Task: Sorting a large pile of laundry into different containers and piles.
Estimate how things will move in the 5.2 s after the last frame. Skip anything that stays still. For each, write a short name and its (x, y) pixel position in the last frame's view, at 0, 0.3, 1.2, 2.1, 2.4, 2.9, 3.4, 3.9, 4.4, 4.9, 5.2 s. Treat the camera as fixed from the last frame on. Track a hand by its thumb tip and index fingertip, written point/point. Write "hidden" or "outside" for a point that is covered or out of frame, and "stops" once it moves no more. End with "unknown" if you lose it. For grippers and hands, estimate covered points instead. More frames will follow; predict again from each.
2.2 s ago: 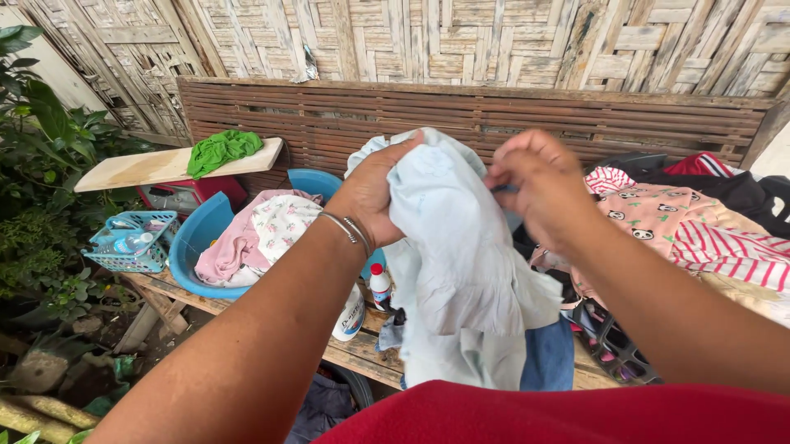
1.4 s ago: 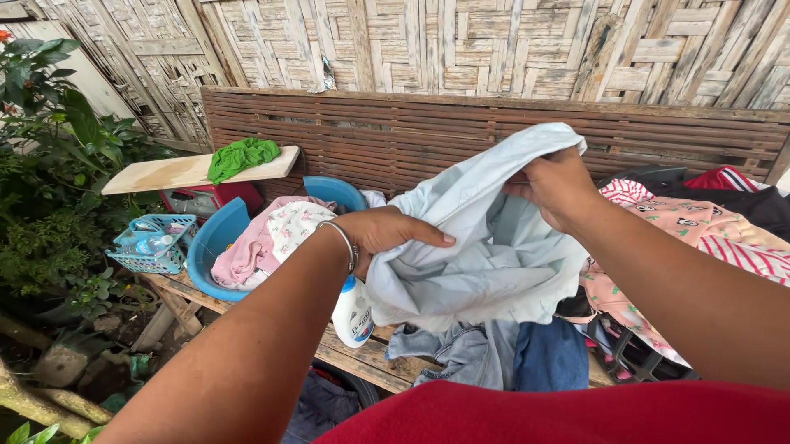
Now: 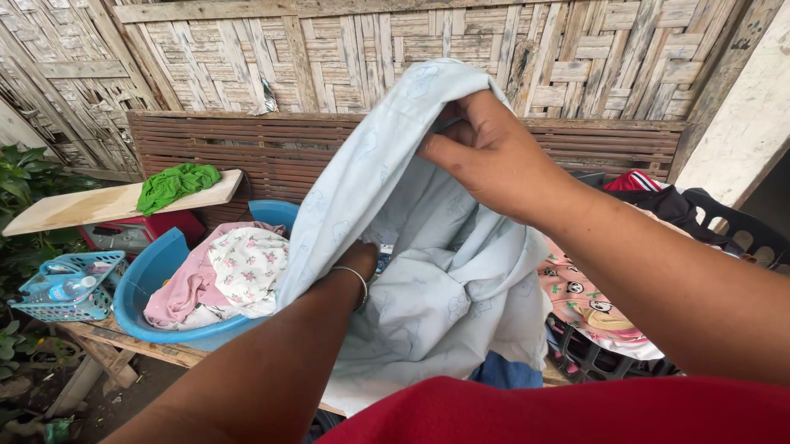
pale blue garment: (426, 247) (446, 310) (354, 333) (110, 370) (175, 416) (215, 427) outside stops
pink panda-print garment: (580, 290) (580, 290) (580, 290) (580, 290) (580, 290) (580, 290) (580, 290) (580, 290) (580, 290) (676, 202) (756, 158)
left hand: (372, 261)/(373, 251) (440, 193)/(429, 199) (323, 287)/(300, 215) outside outside outside outside (257, 312)/(262, 311) (474, 231)/(475, 237) (553, 234)/(553, 241) (537, 207)/(551, 243)
right hand: (418, 141)/(415, 97) (451, 248)/(430, 207) (373, 287)/(388, 288) (269, 342)/(279, 318) (213, 332)/(207, 327) (182, 369)/(159, 339) (223, 386)/(220, 368) (364, 306)/(359, 297) (540, 264)/(563, 220) (598, 271)/(599, 261) (565, 210)/(566, 208)

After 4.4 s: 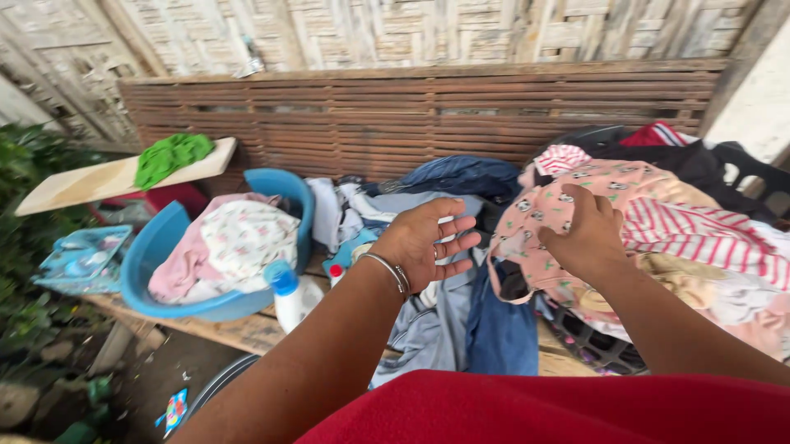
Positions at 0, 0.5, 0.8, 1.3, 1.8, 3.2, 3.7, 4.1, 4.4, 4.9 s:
pink panda-print garment: (580, 216) (590, 222) (585, 226) (479, 201) (415, 272) (420, 293) (350, 298) (293, 296) (274, 340) (183, 390)
left hand: (458, 204)/(462, 210) (551, 203)/(552, 210) (535, 173)/(551, 212) (449, 157)/(462, 134) (432, 214)/(426, 139) (406, 278)/(409, 276) (312, 231)/(337, 233) (124, 299)/(124, 302) (78, 339)/(77, 340) (18, 399)/(35, 391)
right hand: (538, 235)/(566, 186) (606, 240)/(608, 228) (565, 175)/(567, 173) (537, 169)/(529, 185) (440, 211)/(427, 218) (393, 248)/(386, 226) (362, 303)/(359, 292) (345, 234)/(345, 230) (265, 292)/(261, 286) (163, 323)/(159, 318)

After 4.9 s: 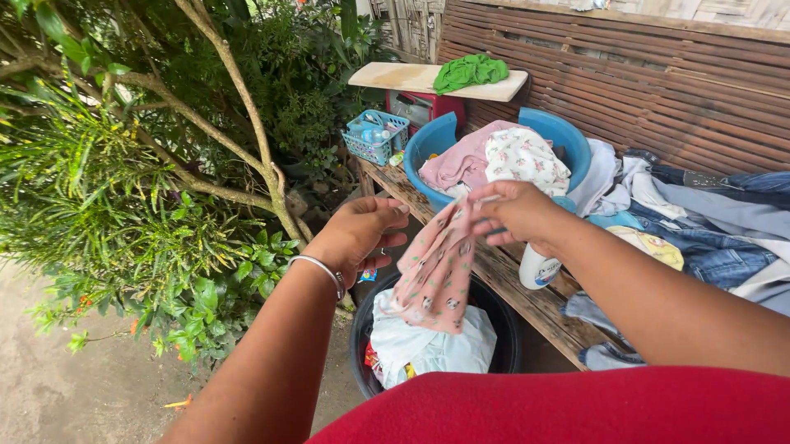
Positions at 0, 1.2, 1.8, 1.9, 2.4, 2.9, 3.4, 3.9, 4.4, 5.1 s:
pink panda-print garment: (438, 265) (494, 313) stops
left hand: (405, 212)/(404, 212) outside outside outside outside outside outside outside outside (764, 227)/(768, 229)
right hand: (477, 208)/(469, 202) outside outside outside outside unknown

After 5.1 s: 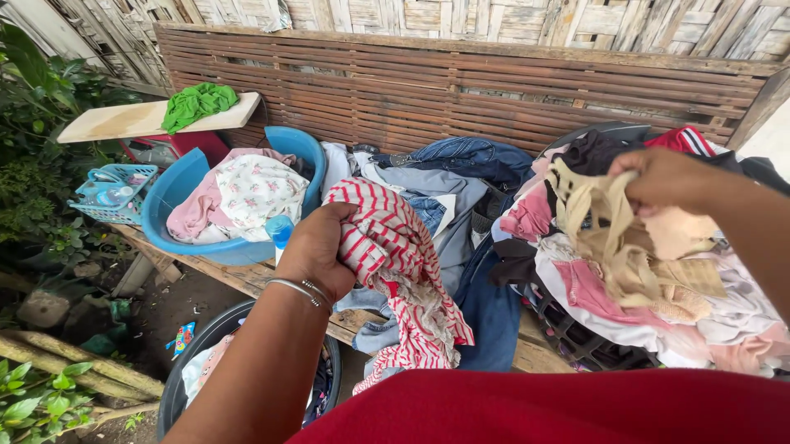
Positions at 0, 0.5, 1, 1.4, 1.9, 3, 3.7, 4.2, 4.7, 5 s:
red and white striped garment: (397, 265) (350, 258) (262, 283) (278, 286) (349, 261) (476, 273) (463, 280) (456, 256) (405, 239) (429, 234)
beige strappy garment: (611, 234) (408, 154) (319, 88) (331, 156) (365, 223) stops
peach cloth: (679, 232) (537, 235) (439, 184) (371, 218) (405, 260) stops
white and lilac pants: (741, 302) (741, 302) hidden hidden hidden (733, 270) (730, 233) (775, 267) (775, 267) hidden
left hand: (356, 204)/(366, 203) (297, 199)/(317, 196) (221, 236)/(240, 229) (233, 241)/(250, 234) (317, 211)/(336, 212) (479, 200)/(498, 201) (454, 203)/(472, 204) (455, 176)/(472, 173) (430, 138)/(411, 134) (360, 221)/(359, 184)
right hand: (628, 197)/(611, 188) (476, 89)/(453, 86) (366, 79)/(363, 68) (370, 131)/(361, 115) (449, 159)/(444, 154) (640, 312)/(661, 274) (633, 245)/(633, 226) (494, 284)/(489, 221) (448, 178)/(454, 154) (474, 129)/(469, 129)

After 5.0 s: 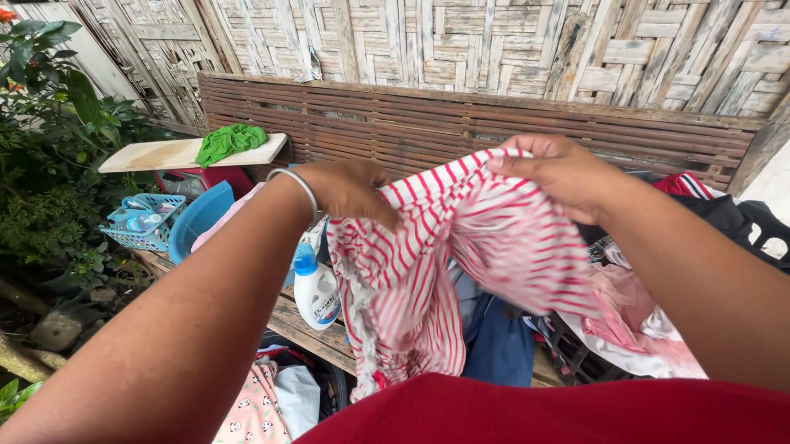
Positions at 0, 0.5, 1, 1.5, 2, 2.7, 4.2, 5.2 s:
red and white striped garment: (451, 253) (437, 232) (441, 224) (389, 237) (441, 232) (295, 267) hidden hidden
left hand: (393, 236)/(391, 206) (383, 116)/(403, 140) (388, 162)/(364, 154) (403, 127)/(414, 126) (386, 231)/(380, 217) (233, 166)/(202, 142) (479, 238)/(485, 233) (610, 226)/(611, 229)
right hand: (494, 164)/(489, 164) (504, 121)/(495, 141) (516, 89)/(506, 109) (409, 191)/(408, 198) (443, 54)/(433, 66) (373, 176)/(366, 181) (561, 240)/(557, 238) (728, 285)/(776, 257)

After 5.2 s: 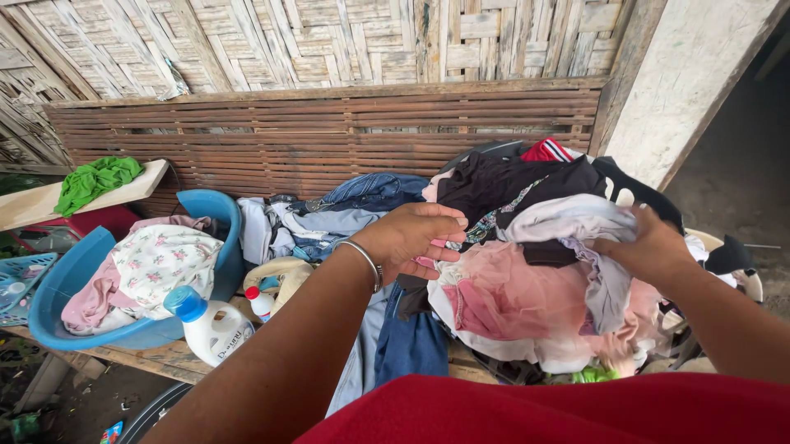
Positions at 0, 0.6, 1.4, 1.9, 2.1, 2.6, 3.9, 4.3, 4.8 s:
white and lilac pants: (580, 234) (504, 201) (505, 195) (433, 110) (420, 73) (490, 159) (505, 211) (495, 220) (419, 222)
salmon pink tulle garment: (543, 290) (543, 290) (543, 290) (502, 251) (567, 284) stops
left hand: (456, 222)/(465, 221) (467, 123)/(458, 110) (553, 164)/(541, 154) (384, 23)/(419, 36) outside (410, 149)/(406, 188) (480, 207)/(464, 186) (448, 170)/(452, 173) (433, 217)/(418, 190)
right hand: (589, 247)/(625, 211) (523, 156)/(514, 146) (511, 120)/(497, 119) (494, 209)/(500, 200) (537, 93)/(517, 105) (541, 110)/(571, 70) (517, 126)/(514, 130) (515, 125)/(519, 116) (438, 153)/(434, 145)

